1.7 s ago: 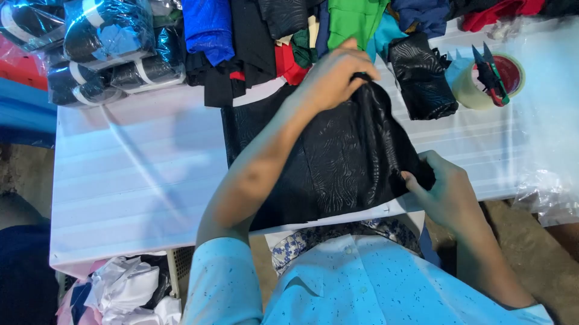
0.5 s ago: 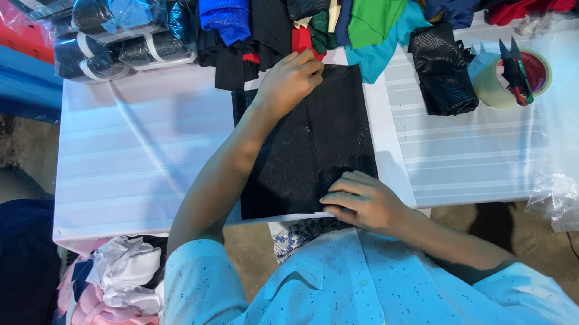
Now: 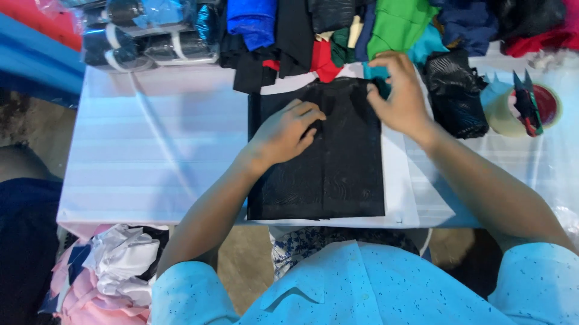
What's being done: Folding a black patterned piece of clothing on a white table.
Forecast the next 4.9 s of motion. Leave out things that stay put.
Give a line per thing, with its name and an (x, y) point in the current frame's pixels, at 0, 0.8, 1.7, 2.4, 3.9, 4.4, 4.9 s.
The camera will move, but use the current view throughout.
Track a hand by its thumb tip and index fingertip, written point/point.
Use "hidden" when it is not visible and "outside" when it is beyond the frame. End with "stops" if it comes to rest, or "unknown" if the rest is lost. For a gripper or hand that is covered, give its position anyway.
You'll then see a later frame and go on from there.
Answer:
left hand: (315, 127)/(322, 119) (290, 146)/(277, 108) (297, 152)/(289, 108) (327, 173)/(329, 132) (315, 90)/(326, 72) (317, 100)/(325, 96) (320, 99)/(322, 99)
right hand: (371, 87)/(371, 64) (331, 146)/(325, 123) (345, 197)/(331, 146) (370, 215)/(379, 206) (334, 90)/(330, 75) (349, 88)/(344, 87) (372, 88)/(363, 81)

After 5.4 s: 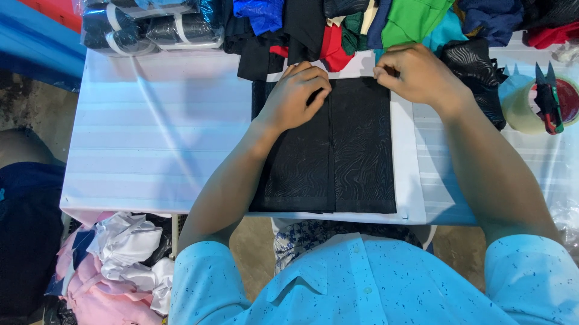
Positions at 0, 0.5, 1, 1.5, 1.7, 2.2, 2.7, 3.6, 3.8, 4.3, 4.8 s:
black patterned garment: (323, 146) (323, 147) (322, 147) (323, 147) (323, 146) (324, 146) (323, 146) (323, 147) (324, 147) (321, 121) (319, 137)
left hand: (328, 90)/(329, 92) (323, 86)/(318, 74) (318, 84)/(319, 81) (314, 86)/(313, 85) (314, 83)/(315, 83) (316, 87)/(325, 80) (313, 91)/(316, 84) (290, 89)/(293, 83) (262, 92)/(272, 85) (256, 60)/(256, 64) (246, 125)/(250, 127)
right hand: (376, 73)/(386, 81) (372, 85)/(374, 79) (375, 85)/(376, 80) (383, 84)/(381, 83) (386, 82)/(378, 79) (385, 83)/(380, 79) (392, 83)/(385, 85) (374, 85)/(376, 82) (376, 86)/(376, 81) (390, 56)/(386, 56) (378, 131)/(382, 137)

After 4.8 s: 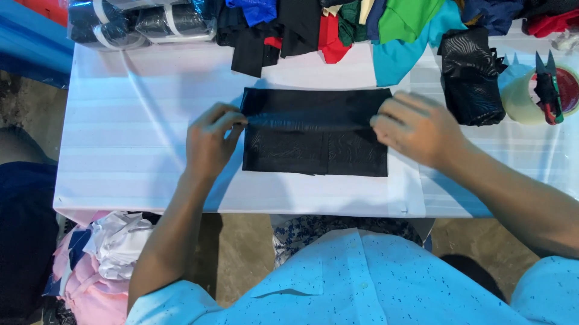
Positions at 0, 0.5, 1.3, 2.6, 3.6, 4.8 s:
black patterned garment: (316, 131) (312, 139) (310, 145) (333, 124) stops
left hand: (241, 120)/(245, 122) (240, 158)/(246, 157) (245, 181)/(246, 175) (322, 135)/(325, 92) (264, 114)/(263, 92) (306, 113)/(295, 118)
right hand: (377, 123)/(380, 130) (372, 153)/(376, 159) (369, 177)/(368, 170) (339, 149)/(342, 98) (295, 140)/(290, 126) (302, 94)/(300, 91)

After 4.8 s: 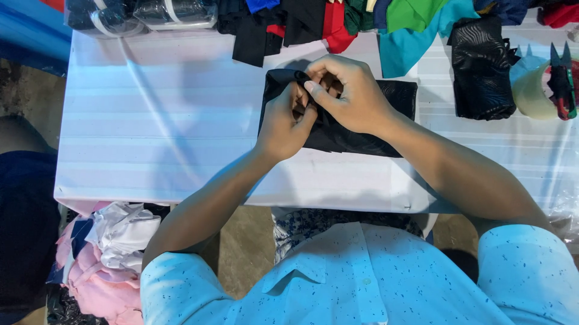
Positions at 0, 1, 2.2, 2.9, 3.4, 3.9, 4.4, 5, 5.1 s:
left hand: (311, 104)/(299, 109) (297, 109)/(292, 93) (264, 120)/(270, 111) (271, 134)/(273, 128) (264, 139)/(280, 129) (264, 121)/(268, 118) (257, 107)/(263, 103) (265, 136)/(264, 136) (262, 138)/(262, 140)
right hand: (308, 85)/(306, 81) (317, 92)/(303, 79) (338, 155)/(335, 136) (395, 143)/(390, 144) (416, 153)/(399, 145) (411, 143)/(408, 140) (414, 124)/(407, 125) (389, 152)/(386, 150) (389, 153)/(392, 152)

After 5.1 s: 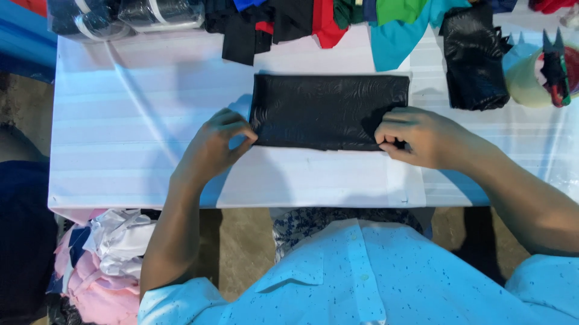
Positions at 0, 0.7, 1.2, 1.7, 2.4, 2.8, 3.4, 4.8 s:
black patterned garment: (329, 112) (328, 115) (330, 115) (330, 114) (334, 111) (336, 109) (335, 105) (336, 122)
left hand: (254, 139)/(254, 141) (308, 106)/(297, 61) (283, 84)/(281, 62) (268, 78)/(272, 78) (267, 80)/(267, 75) (265, 75)/(268, 69) (260, 84)/(267, 69) (260, 143)/(259, 142)
right hand: (384, 148)/(386, 148) (333, 137)/(345, 77) (428, 76)/(408, 61) (411, 75)/(401, 69) (406, 72)/(404, 65) (409, 72)/(406, 57) (412, 73)/(409, 56) (420, 137)/(427, 133)

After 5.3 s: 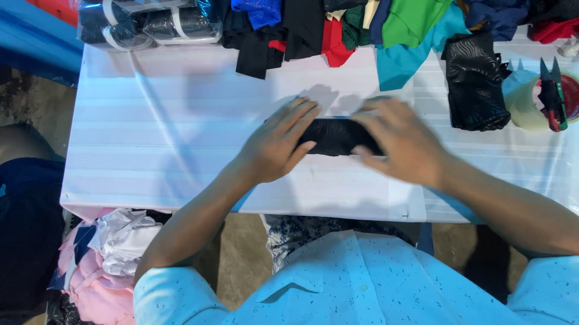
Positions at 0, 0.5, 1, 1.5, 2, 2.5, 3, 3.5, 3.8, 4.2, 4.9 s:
black patterned garment: (337, 136) (339, 136) (336, 136) (342, 137) (339, 137) (348, 136) (359, 125) (336, 119) stops
left hand: (317, 143)/(324, 109) (311, 146)/(305, 98) (309, 146)/(301, 98) (320, 145)/(324, 107) (407, 142)/(409, 122) (420, 125)/(420, 123) (399, 91)/(437, 80) (317, 107)/(324, 112) (303, 112)/(311, 114) (297, 117)/(301, 119) (321, 117)/(306, 118)
right hand: (358, 151)/(352, 117) (342, 175)/(343, 123) (370, 171)/(377, 118) (378, 164)/(379, 118) (416, 66)/(396, 69) (431, 67)/(410, 67) (422, 75)/(390, 101) (369, 86)/(369, 108) (366, 91)/(364, 106) (361, 95)/(361, 106) (362, 103)/(361, 95)

